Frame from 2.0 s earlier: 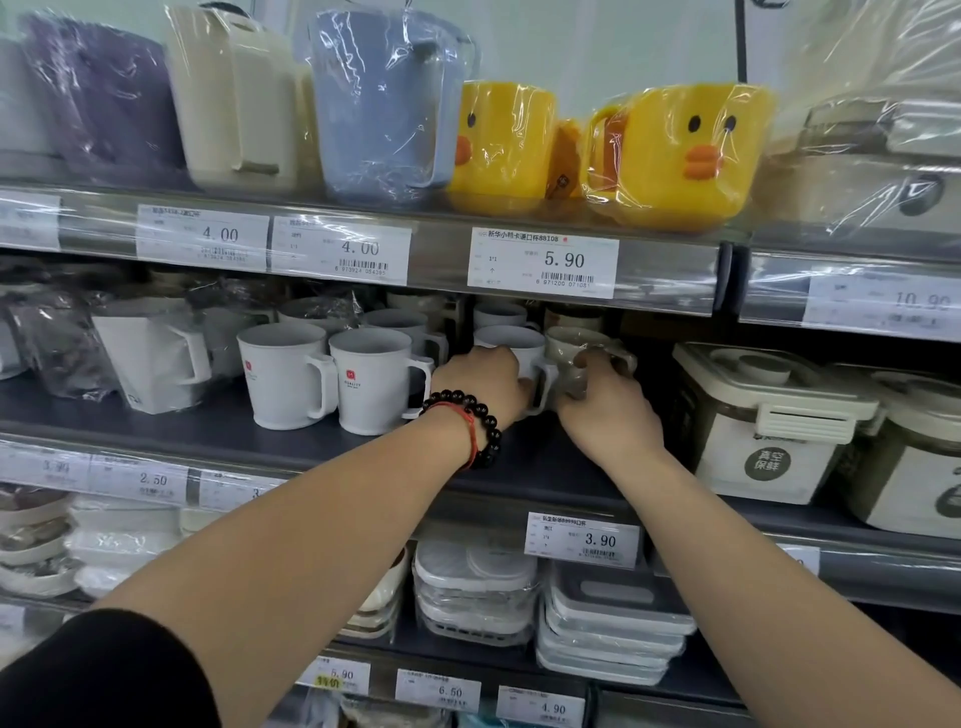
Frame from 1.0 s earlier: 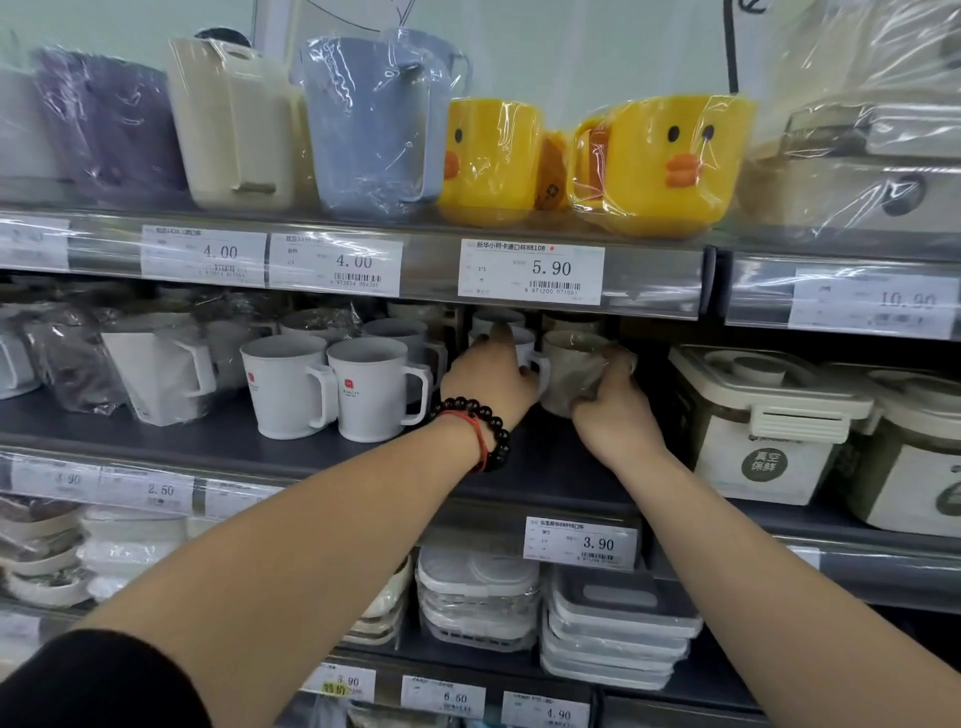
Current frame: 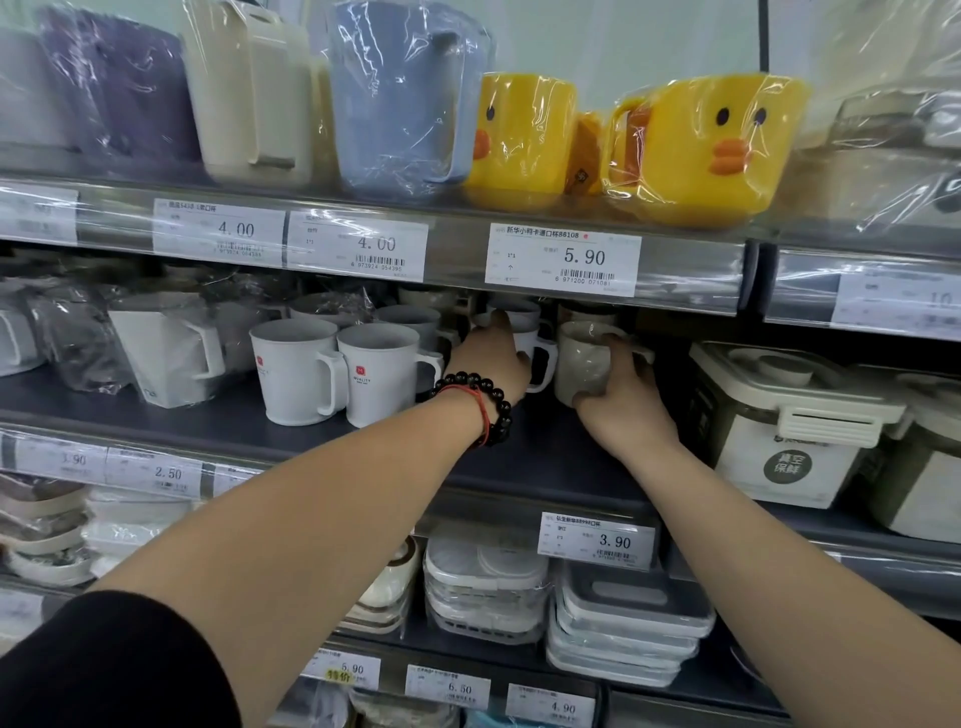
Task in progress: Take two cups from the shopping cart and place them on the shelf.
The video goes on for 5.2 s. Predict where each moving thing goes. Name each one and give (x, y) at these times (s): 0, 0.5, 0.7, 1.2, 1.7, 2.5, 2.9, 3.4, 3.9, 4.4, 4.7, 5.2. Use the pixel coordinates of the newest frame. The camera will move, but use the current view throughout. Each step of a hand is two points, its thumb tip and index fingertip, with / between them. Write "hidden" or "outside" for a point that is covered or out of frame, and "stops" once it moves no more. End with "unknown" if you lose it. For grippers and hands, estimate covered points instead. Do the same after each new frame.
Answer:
left hand: (515, 346)/(501, 325) (536, 379)/(522, 359) (524, 384)/(509, 390) (123, 538)/(113, 528) outside unknown
right hand: (580, 394)/(605, 335) (579, 390)/(593, 339) (557, 407)/(550, 380) (198, 537)/(191, 518) outside outside outside outside outside outside outside outside

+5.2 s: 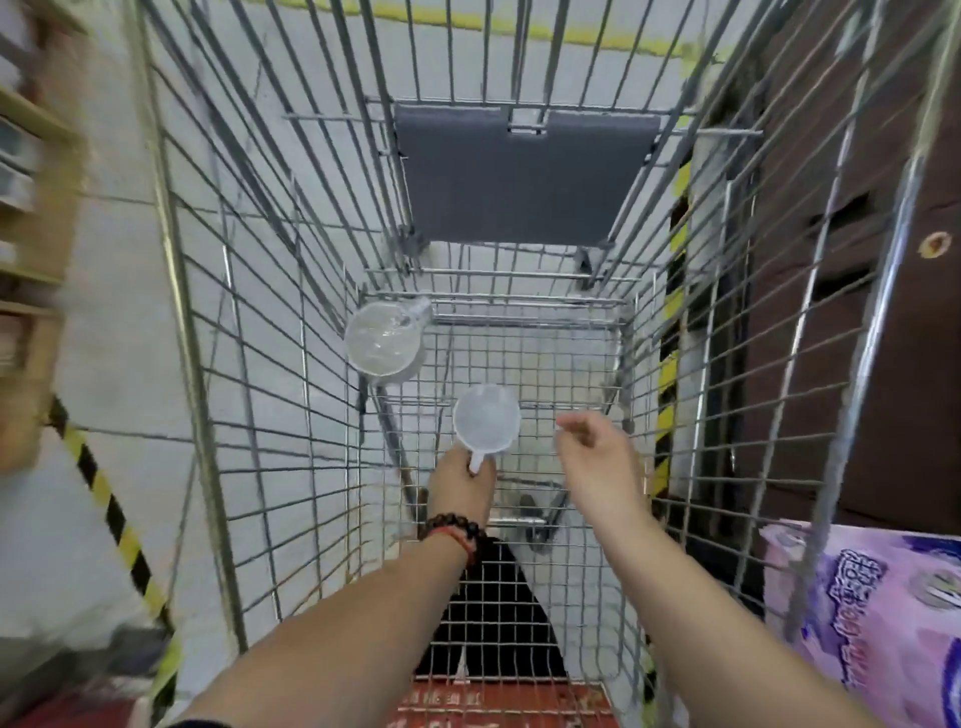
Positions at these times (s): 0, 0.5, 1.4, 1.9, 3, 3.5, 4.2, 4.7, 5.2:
white mug with red logo: (486, 419) (431, 463) (418, 450) (417, 422) hidden hidden hidden hidden hidden
wrapped white mug with black logo: (384, 341) (384, 341) (476, 366) (696, 370) hidden hidden hidden hidden hidden
left hand: (489, 453)/(488, 468) (425, 494)/(429, 503) (409, 483)/(418, 489) (359, 522)/(364, 540) unknown
right hand: (559, 433)/(554, 414) (454, 343)/(425, 283) (499, 392)/(503, 387) (753, 455)/(769, 480) unknown

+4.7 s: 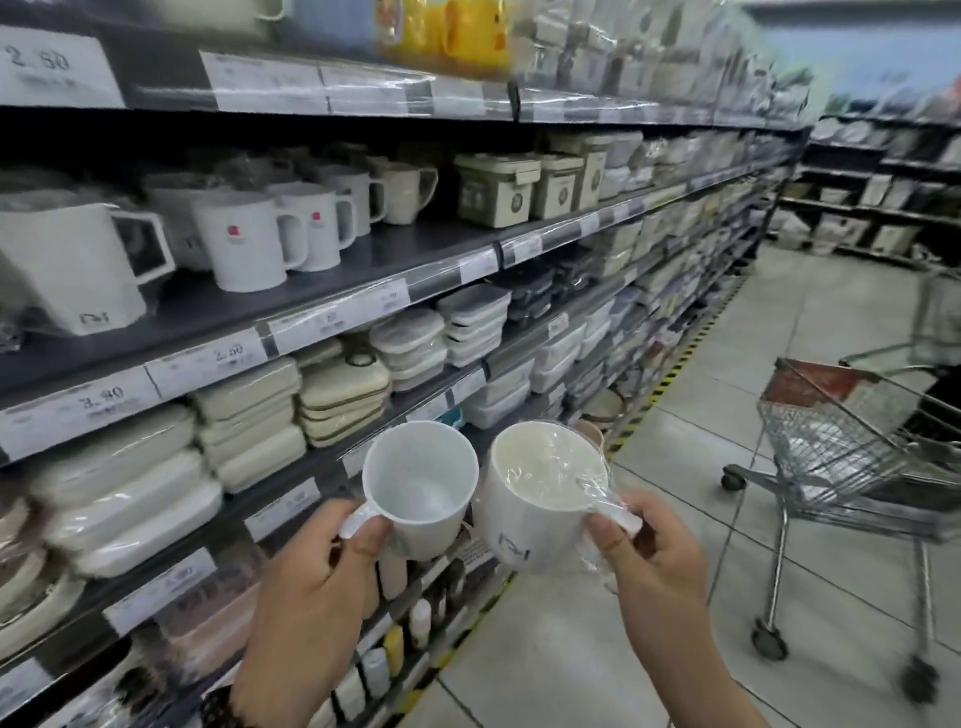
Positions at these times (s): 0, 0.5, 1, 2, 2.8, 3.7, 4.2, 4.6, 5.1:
white mug with red logo: (420, 486) (553, 370) (516, 271) (399, 201) (406, 199) (394, 204) (395, 202) (398, 200) (392, 196)
wrapped white mug with black logo: (541, 492) (628, 378) (561, 279) (432, 204) (436, 196) (427, 201) (426, 201) (442, 192) (447, 187)
left hand: (381, 507)/(388, 520) (535, 384)/(545, 387) (506, 277)/(513, 283) (402, 194)/(395, 211) (405, 197)/(389, 178) (394, 196)/(378, 184) (394, 194)/(380, 183) (392, 193)/(381, 181) (387, 206)/(378, 182)
right hand: (588, 516)/(595, 506) (671, 384)/(677, 375) (602, 272)/(605, 273) (461, 183)/(468, 185) (456, 198)/(454, 154) (445, 199)/(444, 178) (445, 197)/(444, 177) (458, 187)/(458, 159) (414, 229)/(393, 211)

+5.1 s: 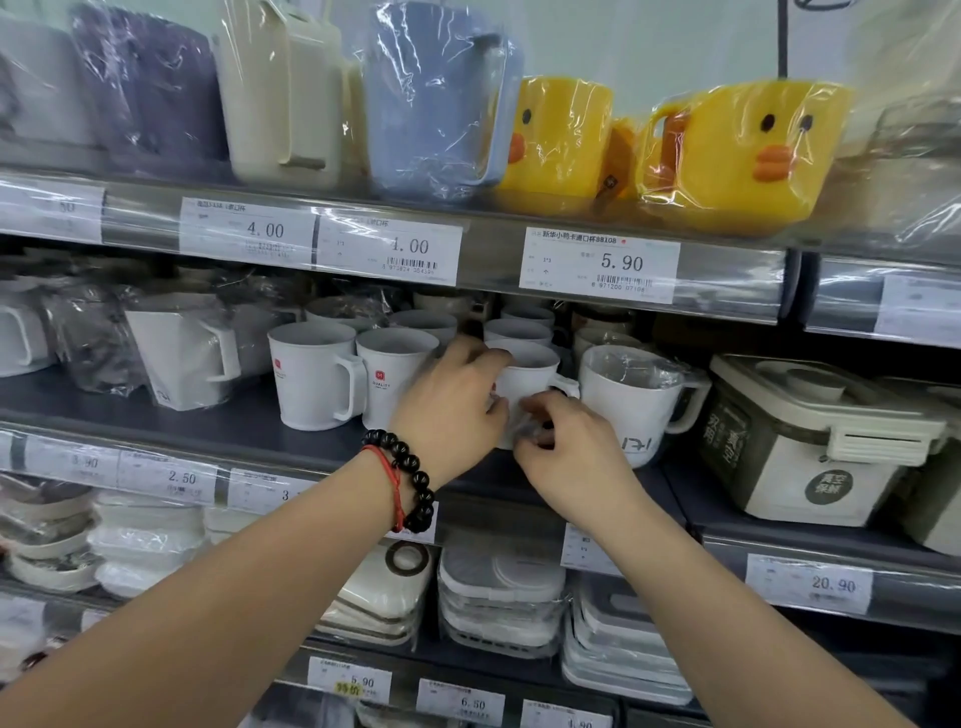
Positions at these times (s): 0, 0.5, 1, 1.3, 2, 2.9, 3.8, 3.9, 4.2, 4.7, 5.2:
white mug with red logo: (314, 375) (314, 375) (314, 375) (314, 375) (317, 373) (305, 367) (308, 370) (301, 368) (293, 372) (293, 370) (303, 369)
white mug with red logo: (390, 374) (390, 374) (390, 374) (390, 374) (370, 375) (383, 378) stops
left hand: (495, 395)/(507, 360) (492, 384)/(495, 347) (522, 387)/(503, 364) (486, 380)/(476, 353) (302, 378)/(316, 341) (302, 365)/(305, 341) (308, 369)/(306, 338) (293, 363)/(291, 331) (268, 361)/(279, 347) (252, 364)/(276, 336) (285, 358)/(291, 345)
right hand: (522, 441)/(518, 403) (607, 403)/(645, 371) (608, 422)/(630, 380) (596, 420)/(624, 365) (355, 363)/(391, 334) (384, 361)/(400, 356) (394, 372)/(409, 338) (386, 373)/(406, 337) (390, 377)/(408, 343) (389, 383)/(411, 344) (385, 380)/(418, 336)

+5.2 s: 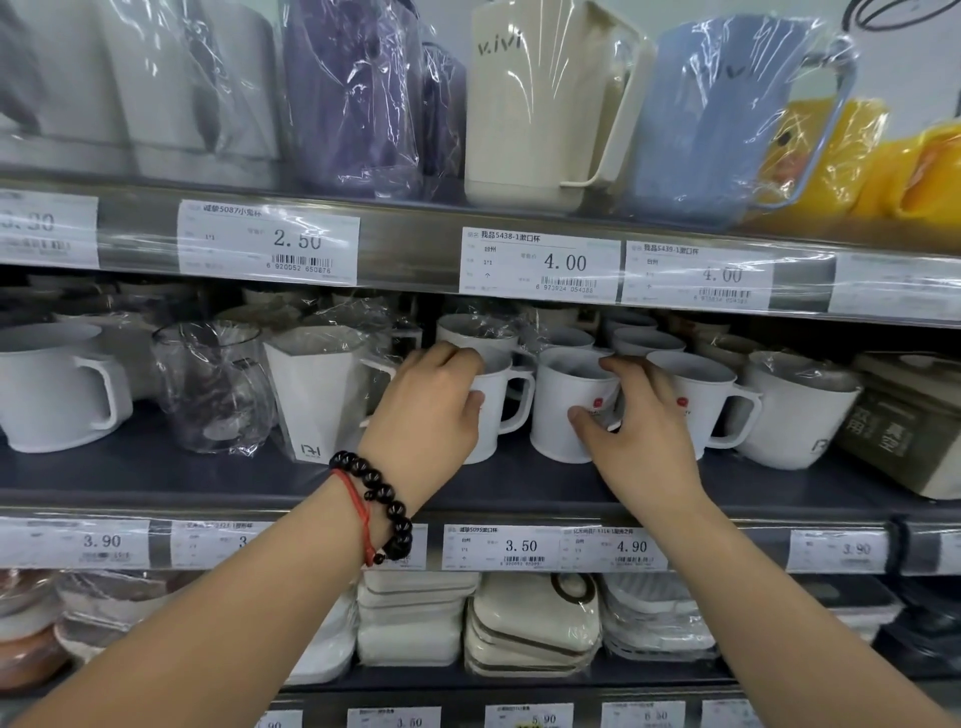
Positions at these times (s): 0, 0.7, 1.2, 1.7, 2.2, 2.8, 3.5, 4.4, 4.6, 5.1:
faceted white mug in plastic wrap: (317, 393) (317, 393) (333, 399) (342, 399) (335, 398) (344, 399) (340, 396) (318, 394) (333, 394) (341, 393)
clear mug in plastic wrap: (213, 387) (213, 387) (185, 368) (218, 393) (211, 388) (201, 387) (189, 389) stops
left hand: (468, 392)/(468, 377) (321, 405)/(325, 368) (267, 384)/(297, 356) (187, 362)/(209, 322) (194, 367)/(184, 354) (163, 355)/(199, 351) (163, 373)/(181, 353) (57, 403)/(55, 339) (2, 420)/(5, 358) (28, 428)/(41, 370)
right hand: (574, 407)/(601, 357) (534, 390)/(542, 354) (280, 424)/(326, 348) (311, 399)/(329, 344) (288, 398)/(317, 329) (303, 406)/(315, 340) (301, 406)/(314, 340) (271, 407)/(316, 330) (303, 396)/(354, 324) (287, 396)/(342, 328)

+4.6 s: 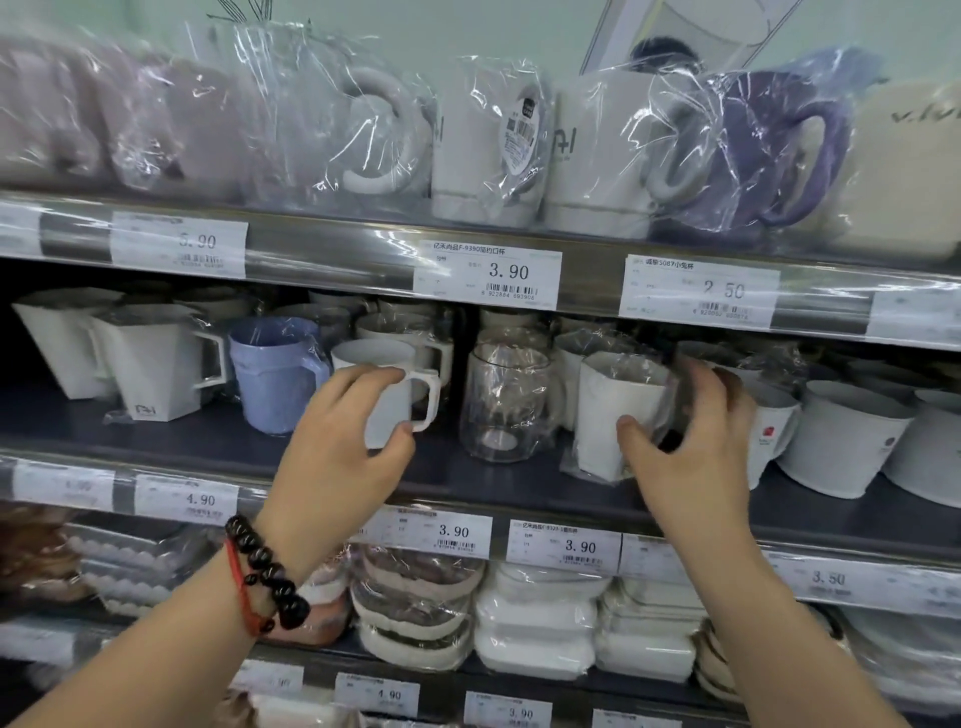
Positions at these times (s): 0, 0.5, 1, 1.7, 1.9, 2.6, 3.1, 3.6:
white mug with red logo: (378, 381) (378, 381) (391, 385) (389, 391) stops
blue mug in plastic wrap: (276, 374) (276, 374) (276, 374) (301, 379) (305, 383) (290, 383) (281, 379) (288, 374)
left hand: (400, 422)/(403, 372) (418, 430)/(424, 383) (395, 398)/(397, 351) (280, 371)/(295, 334) (271, 370)/(290, 334) (251, 362)/(266, 361) (260, 349)/(268, 343) (273, 360)/(277, 309)
right hand: (629, 418)/(684, 355) (594, 415)/(639, 355) (476, 417)/(486, 361) (357, 392)/(374, 367) (376, 393)/(390, 373) (365, 386)/(368, 360) (366, 388)/(367, 362) (366, 392)/(375, 357)

